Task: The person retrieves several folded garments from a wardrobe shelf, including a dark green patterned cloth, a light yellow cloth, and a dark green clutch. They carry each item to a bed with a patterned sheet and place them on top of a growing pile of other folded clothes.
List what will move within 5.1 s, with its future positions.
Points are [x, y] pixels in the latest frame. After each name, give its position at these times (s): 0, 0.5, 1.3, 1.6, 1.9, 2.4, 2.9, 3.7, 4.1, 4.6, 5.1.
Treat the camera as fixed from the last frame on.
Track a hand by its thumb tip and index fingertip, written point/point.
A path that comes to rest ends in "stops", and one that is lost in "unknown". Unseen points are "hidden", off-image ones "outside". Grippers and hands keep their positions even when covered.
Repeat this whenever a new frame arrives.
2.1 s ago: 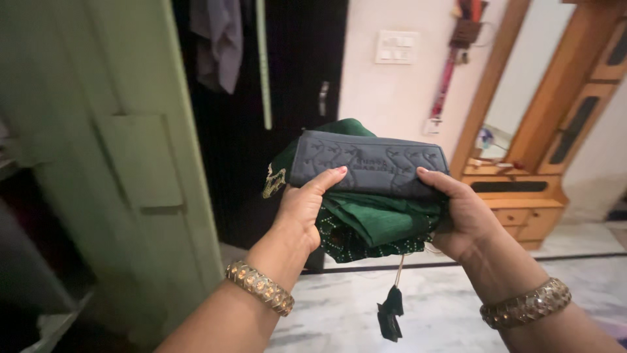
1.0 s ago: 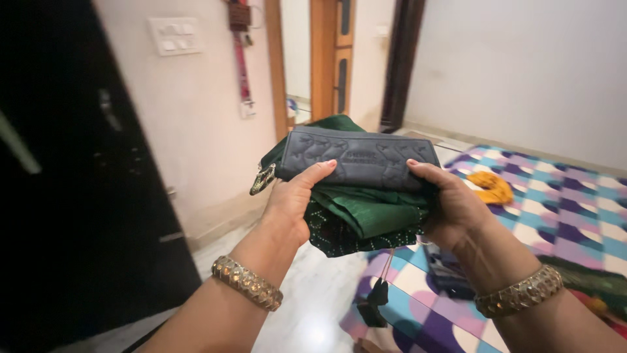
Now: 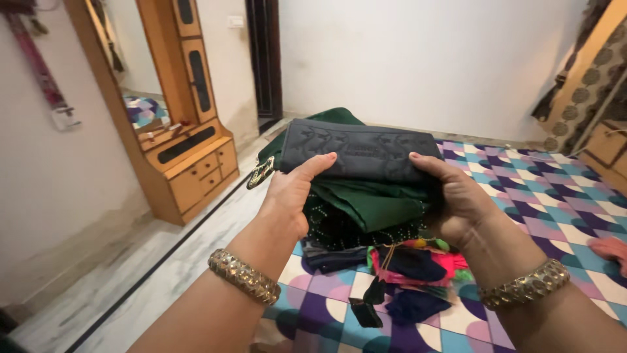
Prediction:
folded dark green garment with dark clutch: [361, 176] [429, 165] [428, 126] [435, 130] [463, 134] [510, 151] [524, 175] [520, 251] [514, 270] [509, 279] [517, 266]
left hand: [333, 156]/[332, 154] [400, 149]/[396, 150] [411, 124]/[406, 129] [418, 132]/[413, 137] [444, 139]/[436, 142] [489, 159]/[451, 173] [507, 183]/[479, 193] [503, 259]/[478, 259] [499, 277]/[473, 274] [494, 287]/[475, 283] [499, 271]/[477, 264]
right hand: [413, 154]/[399, 157] [471, 154]/[453, 157] [464, 130]/[454, 135] [465, 137]/[455, 142] [488, 142]/[479, 148] [539, 163]/[528, 169] [558, 196]/[550, 202] [548, 275]/[551, 276] [537, 297]/[540, 296] [529, 308]/[536, 309] [538, 284]/[554, 291]

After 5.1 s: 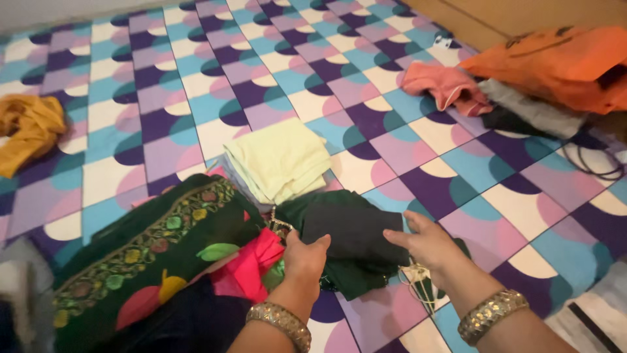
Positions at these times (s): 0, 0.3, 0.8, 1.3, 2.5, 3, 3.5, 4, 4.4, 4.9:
left hand: [330, 234]/[300, 229] [362, 219]/[344, 214] [536, 242]/[502, 224] unknown
right hand: [388, 232]/[404, 214] [430, 206]/[432, 182] outside/[564, 136] unknown

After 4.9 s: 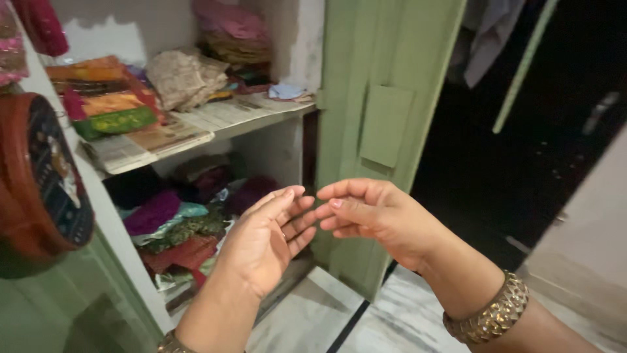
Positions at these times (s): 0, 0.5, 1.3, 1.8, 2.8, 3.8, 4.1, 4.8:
left hand: [285, 193]/[295, 191] [244, 157]/[250, 156] [228, 102]/[227, 104] [204, 68]/[191, 69] [182, 63]/[166, 64] [187, 77]/[180, 70] [198, 62]/[194, 67] [204, 79]/[199, 64]
right hand: [334, 199]/[320, 197] [298, 151]/[288, 150] [290, 98]/[281, 102] [256, 72]/[250, 74] [214, 63]/[220, 64] [204, 79]/[217, 76] [204, 76]/[206, 73] [205, 64]/[201, 64]

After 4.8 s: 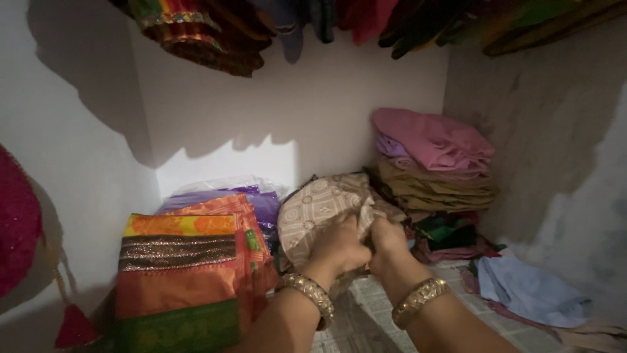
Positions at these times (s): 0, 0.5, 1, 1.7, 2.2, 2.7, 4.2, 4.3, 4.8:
beige patterned cloth: [333, 218] [336, 214] [337, 216] [330, 217] [336, 227] [341, 260] outside outside [276, 347]
left hand: [358, 253]/[358, 221] [334, 217]/[334, 216] [341, 223]/[338, 221] [323, 213]/[325, 208] [329, 224]/[333, 215] [357, 250]/[340, 231] [361, 336]/[342, 306] [364, 329]/[332, 295] [326, 340]/[328, 307]
right hand: [369, 216]/[363, 212] [348, 215]/[356, 205] [361, 227]/[348, 235] [344, 221]/[341, 218] [368, 219]/[363, 227] [361, 213]/[333, 222] [388, 343]/[372, 333] [383, 337]/[377, 316] outside

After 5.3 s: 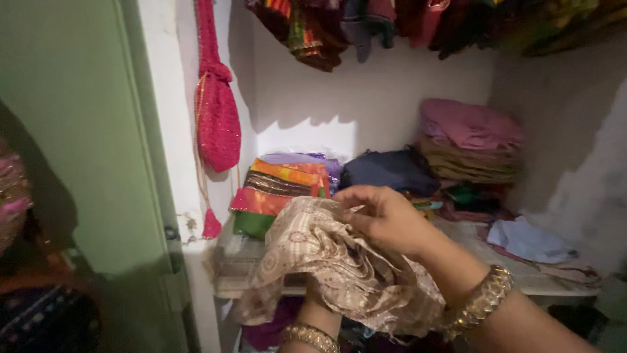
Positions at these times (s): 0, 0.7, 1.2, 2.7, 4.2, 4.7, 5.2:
beige patterned cloth: [338, 265] [295, 297] [277, 305] [366, 319] outside hidden hidden
left hand: [350, 227]/[354, 225] [308, 243]/[312, 240] [283, 253]/[295, 247] [437, 223]/[362, 207] unknown
right hand: [345, 221]/[332, 205] [300, 245]/[314, 224] [310, 222]/[300, 215] [362, 228]/[329, 210] outside unknown

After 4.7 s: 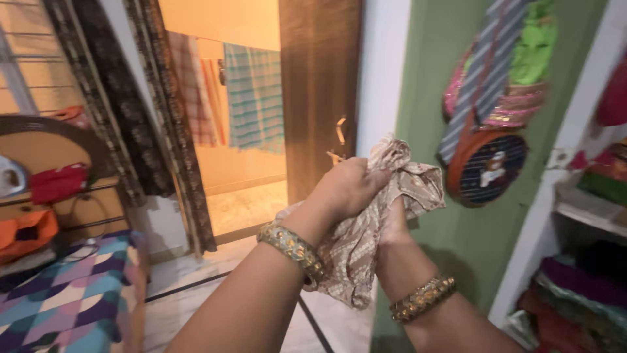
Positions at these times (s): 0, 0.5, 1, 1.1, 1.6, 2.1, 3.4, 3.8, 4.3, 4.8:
beige patterned cloth: [367, 221] [256, 217] [173, 200] [160, 196] [119, 199] [56, 196] outside outside outside outside
left hand: [391, 173]/[370, 175] [285, 177]/[271, 168] [203, 171]/[183, 162] [193, 171]/[170, 162] [153, 170]/[118, 164] [73, 159]/[62, 161] outside outside outside outside
right hand: [390, 171]/[359, 165] [287, 161]/[256, 148] [192, 151]/[148, 147] [185, 149]/[141, 143] [141, 151]/[96, 152] [76, 148]/[34, 150] outside outside outside outside

